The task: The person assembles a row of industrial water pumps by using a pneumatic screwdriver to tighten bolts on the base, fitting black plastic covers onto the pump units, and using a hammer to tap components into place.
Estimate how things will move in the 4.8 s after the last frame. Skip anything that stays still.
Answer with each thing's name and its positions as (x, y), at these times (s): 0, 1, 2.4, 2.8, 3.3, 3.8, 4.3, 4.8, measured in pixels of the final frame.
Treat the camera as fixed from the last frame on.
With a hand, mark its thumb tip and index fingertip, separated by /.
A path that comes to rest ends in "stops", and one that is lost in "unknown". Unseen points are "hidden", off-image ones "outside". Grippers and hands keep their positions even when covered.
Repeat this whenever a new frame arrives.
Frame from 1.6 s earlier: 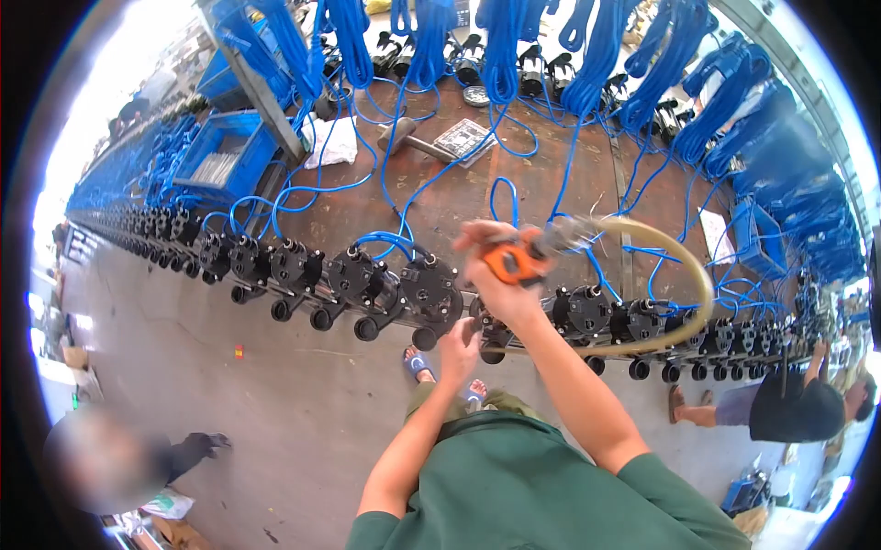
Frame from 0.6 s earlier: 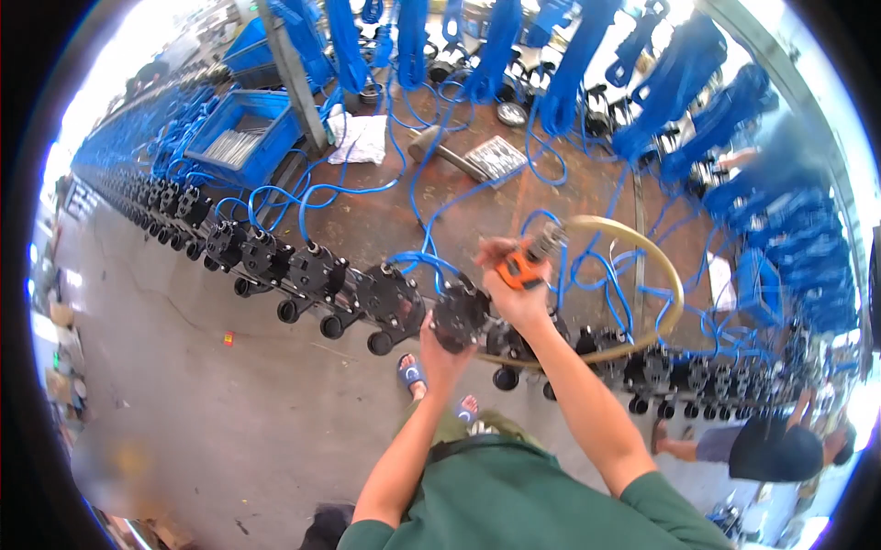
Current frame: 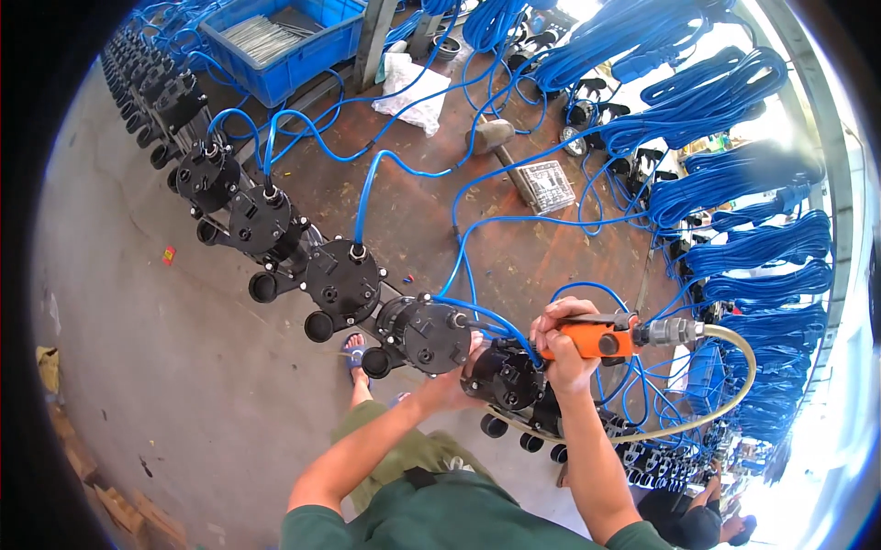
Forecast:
orange pneumatic screwdriver with air hose: (595, 338) (575, 416) (584, 428) (665, 492) (667, 478) (638, 440) (637, 433) (667, 466)
black and steel water pump: (551, 410) (551, 410) (551, 410) (551, 410) (515, 410) (514, 417) (516, 414) (519, 411)
left hand: (486, 403)/(479, 343) (464, 394)/(435, 374) (483, 400)/(484, 392) (543, 341)/(538, 336) (522, 383)/(524, 390) (517, 378)/(524, 382) (515, 373)/(518, 374) (494, 374)/(495, 374)
right hand: (548, 335)/(555, 307) (532, 407)/(539, 392) (554, 430)/(563, 411) (648, 467)/(663, 452) (653, 449)/(654, 447) (622, 407)/(632, 400) (621, 402)/(626, 395) (644, 435)/(656, 425)

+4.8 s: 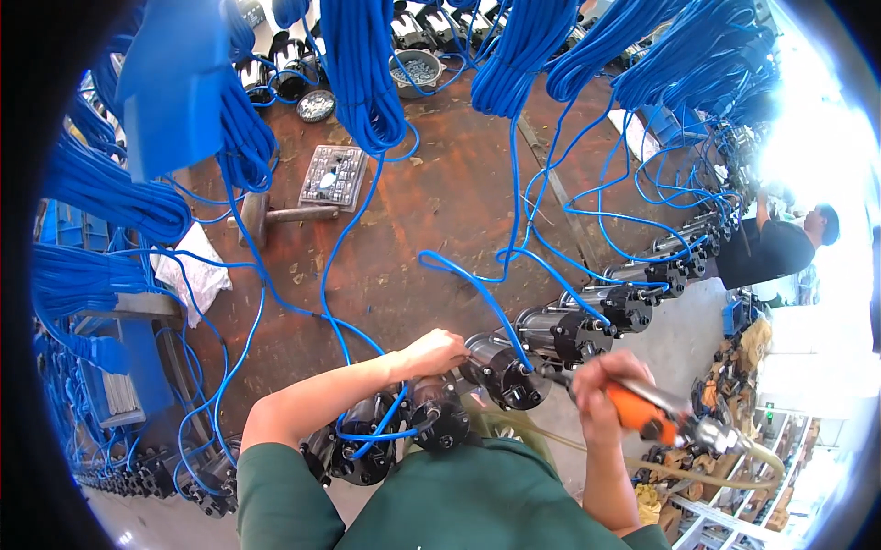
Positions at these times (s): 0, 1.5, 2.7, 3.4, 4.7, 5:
orange pneumatic screwdriver with air hose: (644, 410) (509, 331) (549, 394) (625, 376) (648, 349) (659, 353)
black and steel water pump: (507, 371) (491, 346) (483, 343) (494, 340) (508, 374) (508, 374)
left hand: (461, 362)/(463, 358) (479, 385)/(472, 380) (510, 349)/(515, 342) (508, 352)/(512, 349) (524, 363)/(516, 358) (529, 356)/(523, 352)
right hand: (590, 394)/(605, 362) (475, 360)/(466, 352) (511, 416)/(495, 414) (582, 387)/(579, 376) (600, 365)/(600, 352) (617, 368)/(615, 356)

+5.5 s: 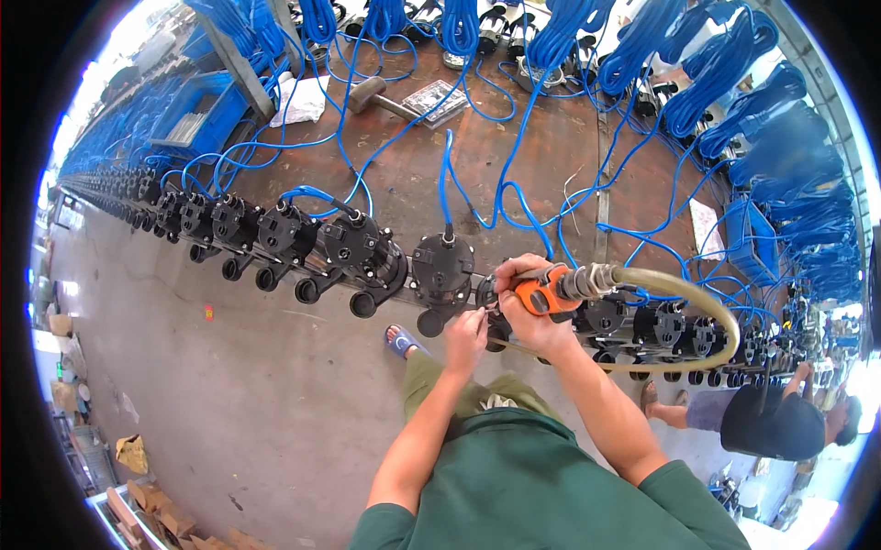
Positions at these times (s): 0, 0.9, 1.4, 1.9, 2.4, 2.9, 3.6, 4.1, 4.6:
orange pneumatic screwdriver with air hose: (545, 291) (669, 365) (622, 290) (613, 286) (639, 293) (552, 256) (728, 348) (646, 316) (623, 302)
black and steel water pump: (493, 302) (497, 311) (494, 323) (507, 324) (517, 320) (505, 301) (517, 292) (536, 285) (537, 286)
left hand: (485, 319)/(484, 311) (515, 282)/(530, 291) (504, 288)/(512, 293) (482, 283)/(495, 286) (485, 288)/(486, 286) (485, 282)/(486, 282) (534, 357)/(535, 347) (529, 315)/(536, 311) (525, 318)/(534, 315)
right hand: (500, 291)/(498, 273) (623, 331)/(635, 309) (590, 261)/(600, 250) (577, 260)/(583, 252) (580, 268)/(598, 246) (520, 235)/(521, 221) (687, 347)/(696, 300) (606, 314)/(612, 278) (589, 305)/(592, 274)

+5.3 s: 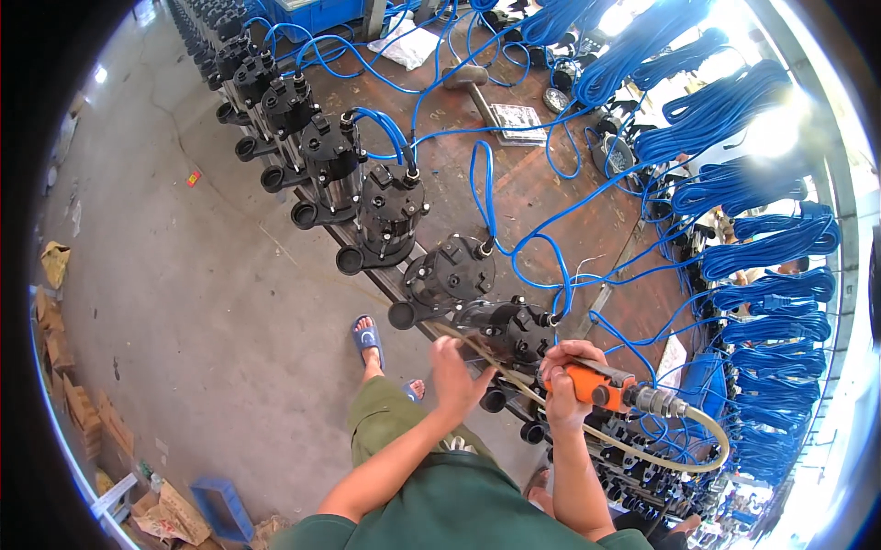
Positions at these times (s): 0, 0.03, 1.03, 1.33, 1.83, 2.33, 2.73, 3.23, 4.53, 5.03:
orange pneumatic screwdriver with air hose: (599, 385) (600, 383) (585, 291) (550, 273) (617, 315) (626, 368) (597, 397) (579, 387) (638, 422) (637, 419)
left hand: (490, 367)/(456, 340) (490, 368)/(455, 337) (489, 367)/(473, 315) (485, 358)/(468, 312) (453, 405)/(442, 378) (490, 374)/(488, 364) (490, 372)/(490, 364) (500, 379)/(492, 370) (521, 369)/(521, 369) (497, 345)/(502, 349)
right hand: (555, 368)/(567, 345) (557, 368)/(570, 345) (547, 278)/(559, 264) (536, 271)/(543, 262) (597, 310)/(609, 299) (603, 350)/(617, 334) (568, 391)/(580, 371) (553, 392)/(566, 373) (622, 389)/(629, 383) (620, 386)/(629, 381)

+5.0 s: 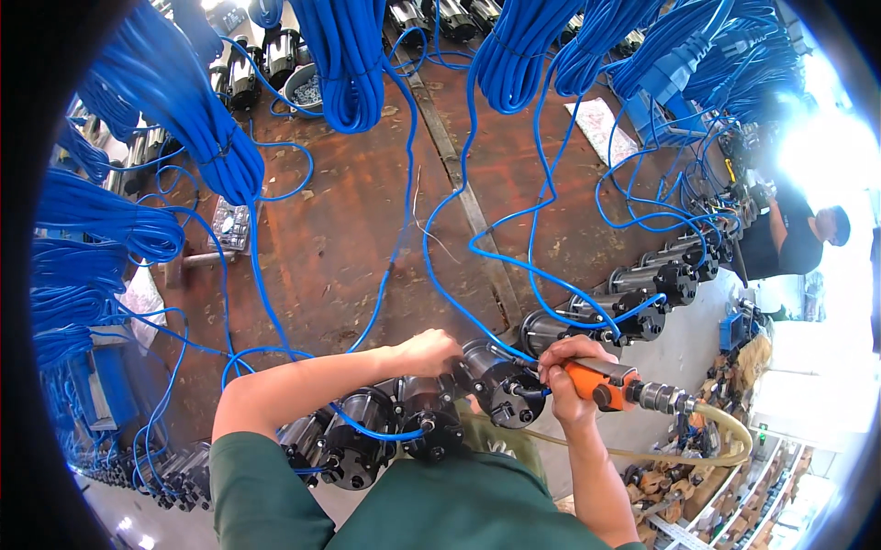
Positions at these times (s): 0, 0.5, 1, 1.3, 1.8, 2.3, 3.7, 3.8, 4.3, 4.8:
orange pneumatic screwdriver with air hose: (600, 382) (548, 451) (530, 410) (644, 367) (556, 325) (542, 419) (602, 393) (599, 387) (668, 379) (616, 375)
left hand: (448, 367)/(455, 361) (458, 367)/(456, 362) (453, 350)/(447, 344) (446, 398)/(448, 391) (474, 402)/(467, 396) (516, 401)/(510, 395) (519, 357)/(519, 352) (530, 358)/(521, 355) (536, 354)/(532, 349) (533, 358)/(530, 352)
right hand: (551, 367)/(555, 351) (500, 423)/(498, 406) (485, 395)/(478, 383) (567, 376)/(568, 355) (518, 352)/(518, 332) (502, 435)/(490, 438) (559, 407)/(548, 400) (557, 405)/(546, 397) (620, 394)/(612, 375) (589, 394)/(579, 386)

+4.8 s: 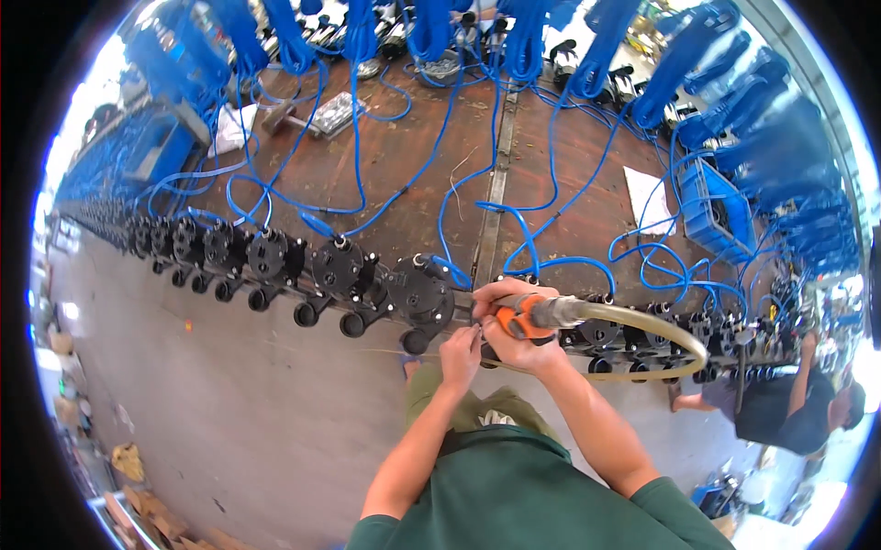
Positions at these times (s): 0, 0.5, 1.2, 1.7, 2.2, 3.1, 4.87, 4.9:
orange pneumatic screwdriver with air hose: (524, 316) (684, 374) (631, 312) (612, 301) (621, 290) (614, 299) (602, 292) (598, 290)
left hand: (479, 335)/(479, 328) (459, 244)/(455, 241) (498, 305)/(510, 313) (507, 308)/(508, 306) (513, 313)/(516, 312) (476, 310)/(486, 306) (455, 221)/(446, 223) (460, 249)/(452, 251)
right hand: (488, 321)/(479, 295) (644, 347)/(655, 322) (595, 281)/(610, 271) (578, 277)/(584, 264) (582, 270)/(600, 259) (575, 277)/(589, 265) (568, 273)/(572, 257) (564, 270)/(567, 255)

